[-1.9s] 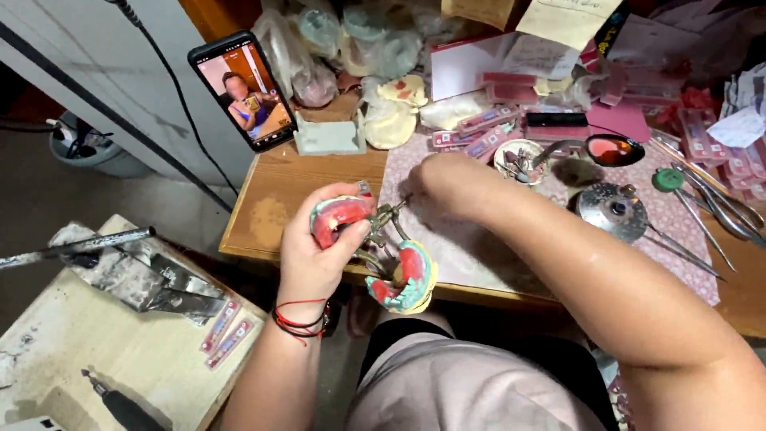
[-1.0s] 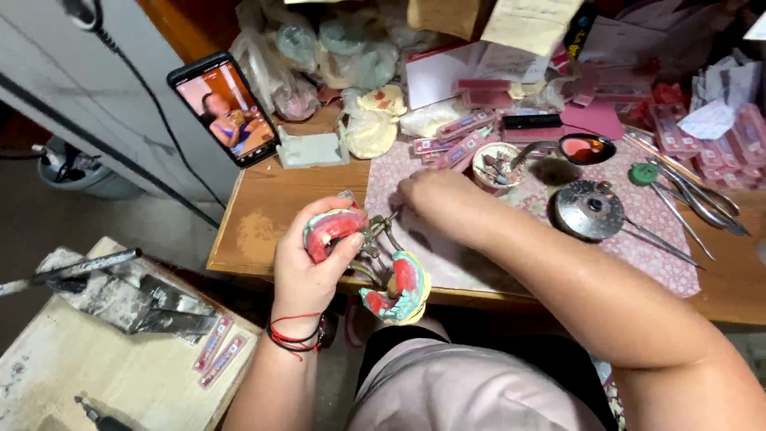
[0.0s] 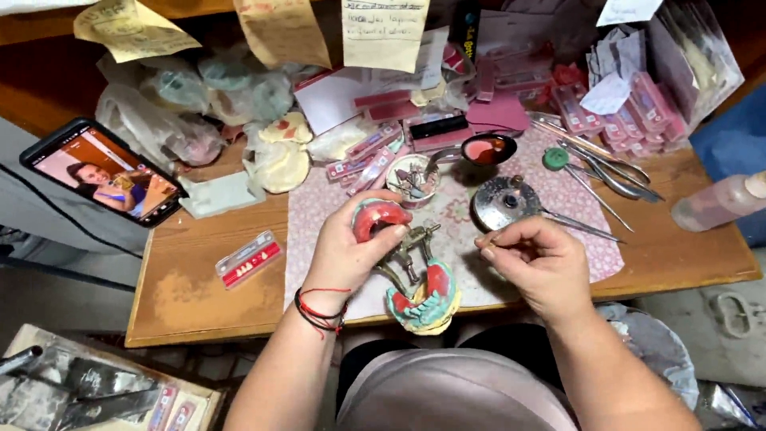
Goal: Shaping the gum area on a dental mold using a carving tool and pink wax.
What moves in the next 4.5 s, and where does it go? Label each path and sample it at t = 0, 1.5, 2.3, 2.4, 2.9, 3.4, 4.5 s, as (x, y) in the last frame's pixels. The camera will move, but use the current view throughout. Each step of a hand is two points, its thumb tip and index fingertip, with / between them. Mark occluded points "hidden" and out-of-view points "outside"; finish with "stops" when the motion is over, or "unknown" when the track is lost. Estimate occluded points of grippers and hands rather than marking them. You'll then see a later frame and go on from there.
dental mold on hinged metal articulator: (407, 263) (418, 285) (420, 289) stops
small white artificial tooth: (481, 245) (443, 293) (436, 296) (437, 296) (441, 290) stops
left hand: (407, 232)/(399, 197) (432, 265)/(439, 241) (434, 269)/(442, 243) (437, 271)/(443, 242) (450, 287)/(448, 242) (438, 273)/(442, 243) (439, 275)/(443, 243)
right hand: (484, 251)/(497, 240) (446, 300)/(449, 299) (441, 299)/(443, 296) (442, 299)/(443, 294) (440, 289)/(445, 298) (444, 299)/(444, 295) (449, 298)/(446, 290)

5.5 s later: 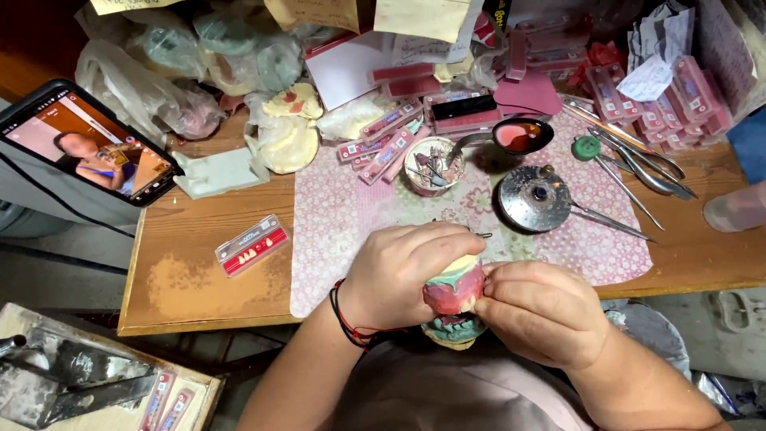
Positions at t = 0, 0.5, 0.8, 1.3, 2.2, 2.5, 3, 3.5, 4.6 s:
right hand: (479, 311)/(479, 305) (481, 312)/(479, 300) (477, 290)/(479, 303) (474, 290)/(480, 301) (471, 285)/(478, 298) (474, 285)/(478, 299) (475, 289)/(482, 298) (471, 291)/(479, 299) (470, 294)/(480, 298)

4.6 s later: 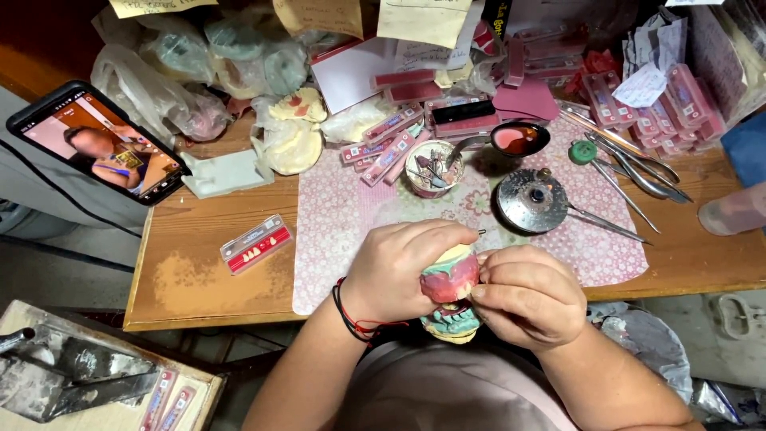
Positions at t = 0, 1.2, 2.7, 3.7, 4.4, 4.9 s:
dental mold on hinged metal articulator: (450, 293) (447, 291) (446, 280) (456, 292) (451, 286) (457, 270)
left hand: (473, 278)/(474, 237) (458, 271)/(470, 233) (465, 290)/(466, 220) (455, 296)/(487, 248) (432, 276)/(464, 235) (454, 280)/(447, 208)
right hand: (466, 289)/(476, 294) (487, 284)/(467, 280) (457, 341)/(475, 234) (461, 342)/(477, 251) (466, 331)/(477, 281) (546, 248)/(564, 229)

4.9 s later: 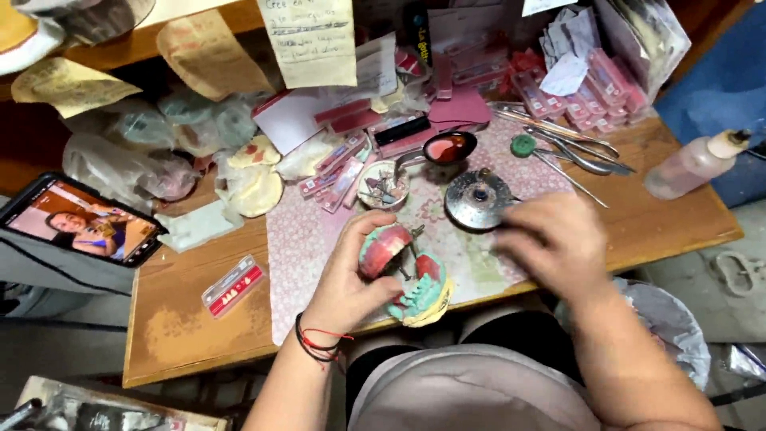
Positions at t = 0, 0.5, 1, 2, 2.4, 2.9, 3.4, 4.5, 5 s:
dental mold on hinged metal articulator: (406, 272) (411, 267) (409, 269) (424, 280) (413, 280) (405, 271) stops
metal wax carving tool: (549, 195) (563, 186) (555, 212) (545, 210) (466, 296) (445, 307) (441, 316) (455, 295) (437, 305)
left hand: (400, 282)/(390, 217) (418, 262)/(405, 207) (397, 240)/(391, 206) (411, 255)/(409, 225) (410, 259)/(412, 228) stops
right hand: (494, 237)/(504, 216) (565, 204)/(561, 186) (533, 199)/(525, 190) (540, 203)/(521, 186) (435, 288)/(462, 290) (418, 291)/(445, 297) (413, 293)/(437, 303) (413, 265)/(451, 285) (407, 278)/(439, 295)

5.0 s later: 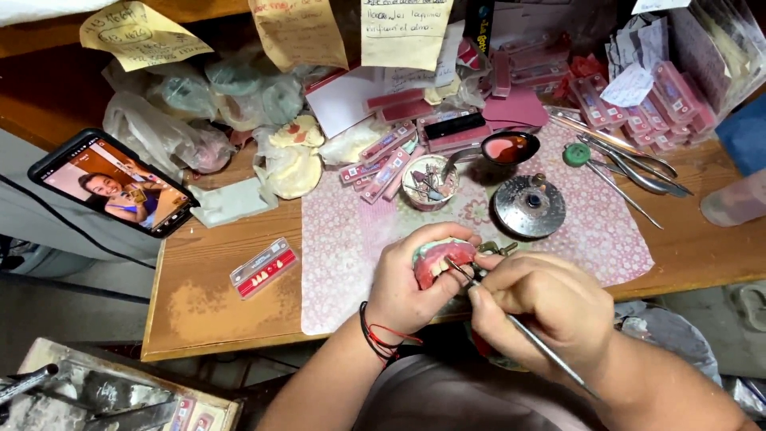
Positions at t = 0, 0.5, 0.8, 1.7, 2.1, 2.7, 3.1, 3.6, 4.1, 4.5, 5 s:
dental mold on hinged metal articulator: (457, 275) (454, 274) (455, 274) (459, 284) (467, 297) (476, 304) (475, 305) (478, 305) (432, 270) (435, 272) (439, 275)
metal wax carving tool: (522, 328) (508, 340) (509, 338) (523, 328) (547, 315) (524, 274) (521, 281) (629, 163) (589, 128) (621, 127) (577, 141)
left hand: (462, 272)/(470, 237) (461, 271)/(470, 237) (459, 271)/(470, 236) (459, 266)/(465, 232) (469, 265)/(468, 234) (472, 270)/(464, 233) (467, 270)/(471, 237) (464, 266)/(464, 237) (434, 231)/(435, 196) (436, 243)/(446, 205) (441, 261)/(457, 219)
right hand: (474, 291)/(507, 313) (467, 294)/(501, 316) (470, 300)/(500, 316) (474, 284)/(499, 300) (489, 275)/(514, 298) (466, 269)/(492, 256) (472, 272)/(505, 272) (557, 137)/(591, 133) (527, 135)/(547, 111) (586, 121)/(575, 112) (581, 129)/(563, 137)

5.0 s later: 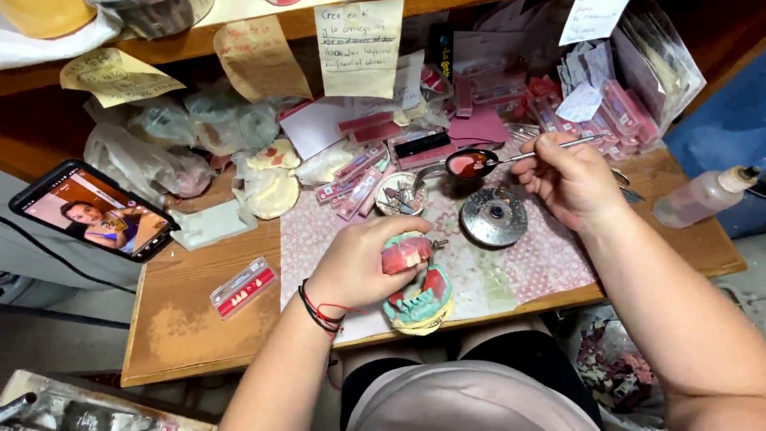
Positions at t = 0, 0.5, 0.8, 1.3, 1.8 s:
metal wax carving tool: (539, 151) (544, 146) (544, 144) (575, 135) (566, 220)
left hand: (417, 268)/(430, 227) (419, 266)/(417, 223) (418, 267)/(416, 224) (412, 259)/(415, 221) (413, 260)/(407, 212)
right hand: (541, 140)/(526, 148) (555, 125)/(534, 142) (547, 125)/(524, 140) (577, 122)/(559, 129) (569, 228)/(571, 215)

